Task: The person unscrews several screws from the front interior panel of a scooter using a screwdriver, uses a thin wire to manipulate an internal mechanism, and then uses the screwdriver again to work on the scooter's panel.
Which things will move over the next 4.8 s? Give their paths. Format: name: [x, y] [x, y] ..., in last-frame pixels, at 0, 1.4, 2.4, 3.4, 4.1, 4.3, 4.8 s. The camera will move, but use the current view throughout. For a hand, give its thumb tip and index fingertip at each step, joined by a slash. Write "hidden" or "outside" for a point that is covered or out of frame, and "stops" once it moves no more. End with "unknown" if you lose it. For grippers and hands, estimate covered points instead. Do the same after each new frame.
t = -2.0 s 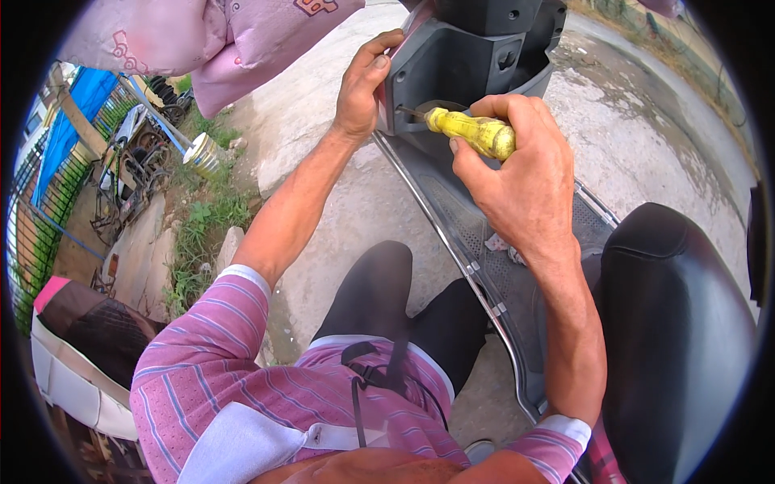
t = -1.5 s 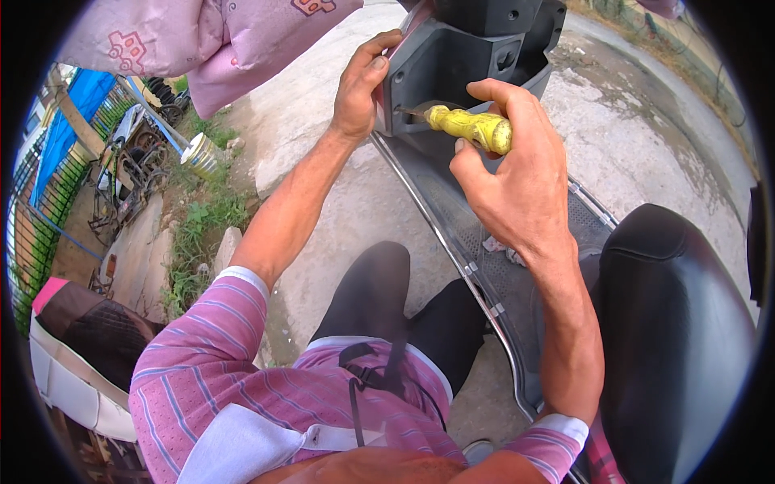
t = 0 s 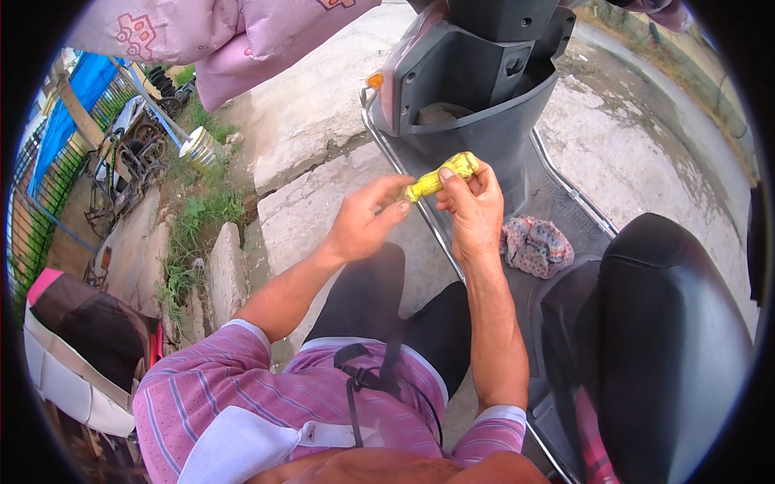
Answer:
yellow-handled screwdriver: [434, 181] [425, 255] [444, 281] [475, 297] [518, 302] [526, 308] [524, 193]
left hand: [397, 198]/[397, 169] [406, 274]/[412, 261] [427, 302]/[434, 305] [428, 318]/[437, 320] [395, 278]/[425, 263] [419, 193]/[431, 164] [404, 80]/[404, 41]
right hand: [440, 171]/[453, 161] [459, 237]/[443, 227] [499, 271]/[497, 271] [460, 298]/[454, 297] [508, 294]/[501, 307] [518, 299]/[505, 309] [499, 178]/[506, 162]

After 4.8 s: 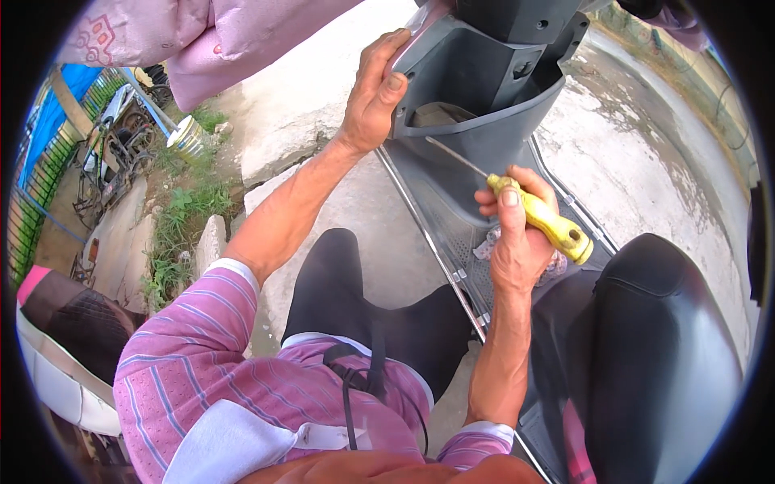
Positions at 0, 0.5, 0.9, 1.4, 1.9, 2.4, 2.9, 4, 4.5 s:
yellow-handled screwdriver: [527, 208] [485, 162] [512, 120] [504, 113] hidden hidden hidden hidden hidden
right hand: [501, 191]/[509, 172] [437, 147]/[452, 125] [464, 110]/[470, 109] [470, 112]/[463, 111] [363, 93]/[357, 97] [269, 245]/[274, 252] [280, 309]/[288, 312] [240, 322]/[247, 323] [179, 311]/[183, 311]

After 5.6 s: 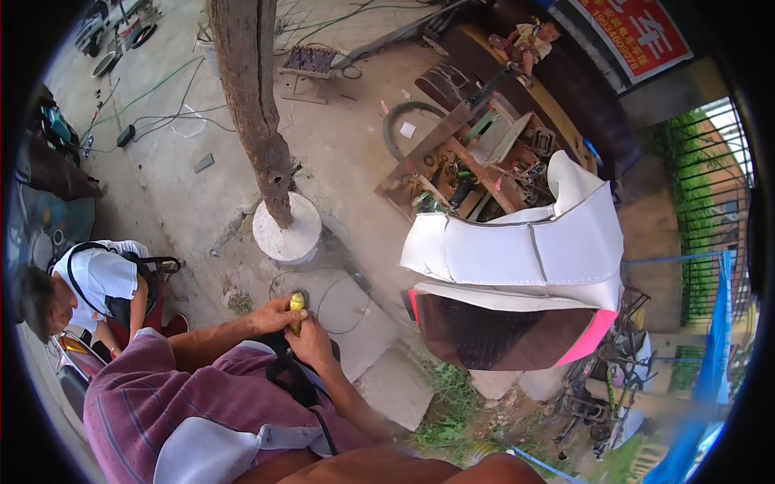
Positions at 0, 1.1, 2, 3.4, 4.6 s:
yellow-handled screwdriver: [297, 310] [189, 322] [155, 183] [167, 119] [111, 177]
left hand: [302, 316]/[305, 311] [196, 323]/[194, 327] [159, 179]/[155, 189] [168, 118]/[167, 119] [113, 163]/[117, 170]
right hand: [289, 326]/[300, 318] [246, 258]/[249, 255] [252, 90]/[253, 94] [257, 62]/[258, 63] [96, 142]/[96, 145]

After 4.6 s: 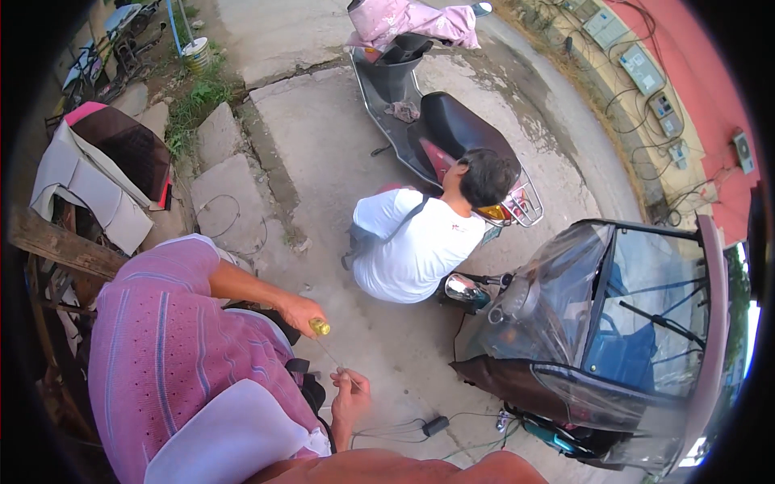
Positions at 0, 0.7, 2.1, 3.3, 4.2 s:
yellow-handled screwdriver: [318, 328] [231, 258] [364, 51] [382, 45] [380, 44]
thin metal wire: [343, 373] [361, 242] [399, 76] [394, 63] [382, 71]
left hand: [313, 342]/[312, 335] [240, 264]/[234, 271] [369, 55]/[369, 49] [385, 47]/[385, 44] [386, 45]/[385, 44]
right hand: [345, 374]/[347, 372] [356, 235]/[354, 234] [398, 75]/[398, 75] [383, 60]/[382, 58] [383, 68]/[380, 66]

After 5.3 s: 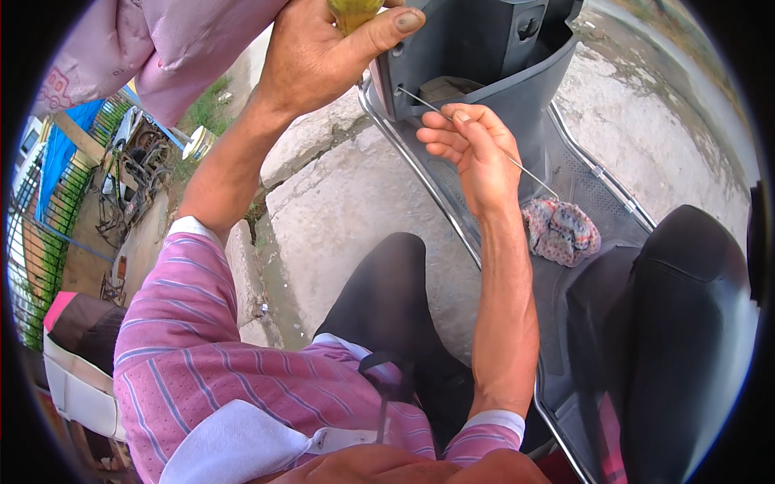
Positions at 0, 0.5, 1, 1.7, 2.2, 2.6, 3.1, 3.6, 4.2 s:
yellow-handled screwdriver: [354, 12] [448, 48] [479, 147] [446, 271] [444, 297] [492, 303] [557, 314] [532, 190] [495, 136]
thin metal wire: [482, 139] [496, 150] [505, 175] [485, 253] [468, 303] [491, 175] [497, 120] [454, 164] [469, 151]
left hand: [410, 21]/outside [475, 117]/[461, 67] [468, 156]/[461, 120] [433, 269]/[436, 256] [445, 230]/[456, 250] [432, 107]/[457, 129] [410, 85]/[438, 97] [411, 105]/[424, 108] [417, 103]/[429, 104]
right hand: [462, 113]/[445, 110] [456, 112]/[438, 108] [451, 118]/[438, 113] [415, 262]/[456, 238] [434, 304]/[448, 265] [507, 306]/[532, 280] [583, 346]/[619, 310] [556, 223]/[591, 175] [507, 151]/[534, 109]

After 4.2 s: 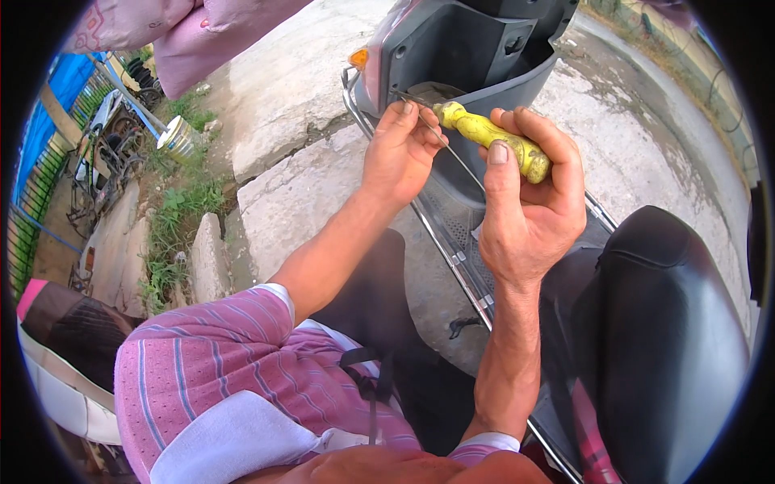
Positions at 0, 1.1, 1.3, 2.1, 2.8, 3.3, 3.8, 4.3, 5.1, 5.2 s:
yellow-handled screwdriver: [482, 133] [463, 163] [469, 150] [467, 118] [435, 94] [452, 114] [465, 111] [463, 114] [469, 125] [473, 134]
thin metal wire: [451, 150] [433, 140] [437, 143] [432, 136] [430, 128] [425, 120] [433, 125] [433, 124] [441, 138] [442, 136]
right hand: [491, 147]/[516, 113] [477, 185]/[488, 156] [483, 176]/[479, 138] [470, 122]/[484, 80] [465, 99]/[480, 59] [454, 103]/[464, 58] [474, 112]/[491, 41] [460, 125]/[477, 44] [486, 135]/[497, 71] [482, 146]/[497, 70]

